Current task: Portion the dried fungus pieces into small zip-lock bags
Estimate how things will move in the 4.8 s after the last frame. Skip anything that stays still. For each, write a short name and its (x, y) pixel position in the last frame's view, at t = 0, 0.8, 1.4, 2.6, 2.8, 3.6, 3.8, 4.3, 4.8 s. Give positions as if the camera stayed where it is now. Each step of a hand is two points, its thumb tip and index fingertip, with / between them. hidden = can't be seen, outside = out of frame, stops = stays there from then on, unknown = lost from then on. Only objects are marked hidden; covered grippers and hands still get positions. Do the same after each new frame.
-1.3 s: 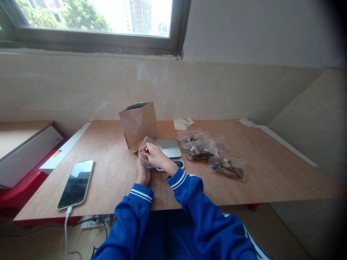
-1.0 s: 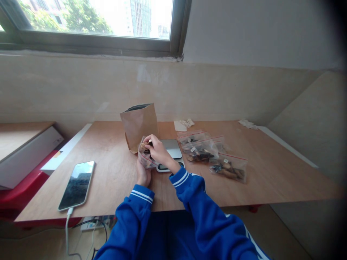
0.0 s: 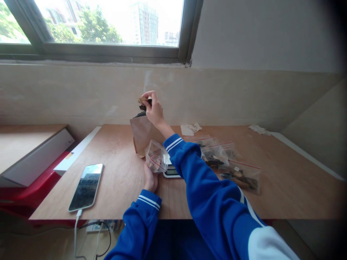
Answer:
handful of dried fungus pieces: (144, 103) (147, 117) hidden hidden hidden hidden hidden hidden hidden
handful of dried fungus pieces: hidden hidden hidden (156, 166) (158, 167) (157, 161) (155, 153) (153, 99) (151, 111)
right hand: (145, 103)/(143, 101) (142, 117)/(141, 119) (139, 124)/(146, 124) (157, 176)/(155, 170) (158, 179)/(156, 172) (157, 168)/(152, 166) (153, 157)/(150, 154) (148, 99)/(150, 95) (149, 114)/(148, 110)

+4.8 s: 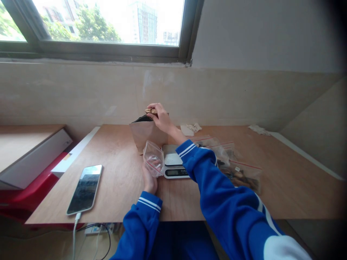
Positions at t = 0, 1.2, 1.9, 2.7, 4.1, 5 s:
small clear zip-lock bag: (153, 159) (155, 161) (153, 165) (145, 171) (146, 176) (146, 176)
small clear zip-lock bag: (215, 161) (215, 161) (212, 159) (239, 180) (214, 222) (205, 207)
left hand: (146, 161)/(153, 158) (147, 158)/(150, 155) (145, 162)/(143, 159) (167, 169)/(164, 162) (184, 180)/(181, 192) (162, 173)/(172, 168)
right hand: (149, 114)/(149, 110) (156, 146)/(158, 147) (212, 151)/(208, 146) (236, 174)/(232, 171) (191, 186)/(196, 198) (197, 177)/(197, 170)

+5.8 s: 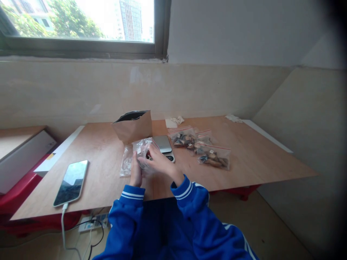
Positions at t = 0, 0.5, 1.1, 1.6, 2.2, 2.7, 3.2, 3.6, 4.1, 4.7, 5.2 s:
small clear zip-lock bag: (143, 154) (142, 158) (140, 158) (139, 157) stops
handful of dried fungus pieces: (147, 155) (141, 156) (140, 157) (140, 153) (136, 152) (142, 136) (132, 98) (130, 112) (131, 99) (131, 108) (132, 109)
left hand: (136, 151)/(144, 148) (136, 153)/(143, 151) (136, 155)/(139, 153) (133, 156)/(139, 152) (133, 155)/(137, 150) (131, 156)/(134, 150) stops
right hand: (139, 159)/(143, 154) (137, 163)/(138, 156) (135, 162)/(136, 161) (138, 154)/(135, 153) (133, 153)/(132, 149) (141, 130)/(140, 130) (129, 94)/(127, 94) (128, 109)/(124, 109) (130, 100)/(127, 100) (126, 108)/(124, 109) (126, 108)/(126, 106)

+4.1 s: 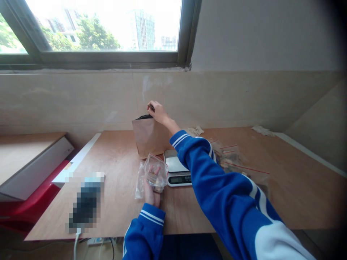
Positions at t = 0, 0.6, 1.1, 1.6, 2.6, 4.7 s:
handful of dried fungus pieces: (151, 108) (152, 119) (153, 119) hidden hidden hidden
handful of dried fungus pieces: (157, 187) (157, 187) (157, 187) (157, 186) (157, 186) (156, 170)
right hand: (150, 109)/(147, 109) (147, 119)/(145, 119) (147, 119)/(147, 115) (145, 117)/(152, 128) (151, 113)/(154, 123) (154, 179)/(151, 173)

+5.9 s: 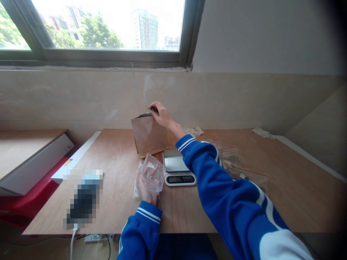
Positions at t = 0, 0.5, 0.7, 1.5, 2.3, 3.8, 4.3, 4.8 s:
small clear zip-lock bag: (152, 174) (152, 174) (153, 175) (150, 175) (149, 174) (159, 182) (147, 177) (150, 177)
small clear zip-lock bag: (250, 181) (250, 181) (250, 181) (250, 181) (250, 181) (250, 181) (245, 182) (237, 185)
left hand: (145, 171)/(148, 165) (145, 171)/(149, 165) (145, 171)/(149, 165) (145, 171)/(147, 166) (145, 172)/(147, 166) (145, 167)/(145, 169) (142, 165)/(129, 160) (152, 177)/(154, 167)
right hand: (152, 110)/(150, 109) (152, 116)/(150, 118) (154, 114)/(150, 116) (172, 140)/(173, 138) (151, 113)/(149, 115) (173, 191)/(170, 186) (227, 159)/(224, 158) unknown

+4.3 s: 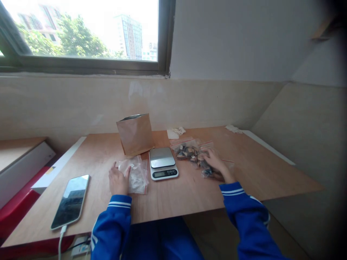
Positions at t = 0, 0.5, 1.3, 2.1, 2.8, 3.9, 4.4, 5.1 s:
small clear zip-lock bag: (217, 170) (209, 173) (191, 179) (165, 179) (157, 178) (145, 173) (141, 173) (141, 175)
handful of dried fungus pieces: hidden hidden hidden hidden (154, 177) (142, 171) (140, 177) (141, 173)
left hand: (129, 166)/(117, 163) (139, 177)/(141, 167) (149, 173)/(146, 169) (165, 175)/(166, 183) (145, 171)/(158, 168) (137, 168)/(144, 165) (140, 167)/(145, 170) (137, 171)/(141, 166)

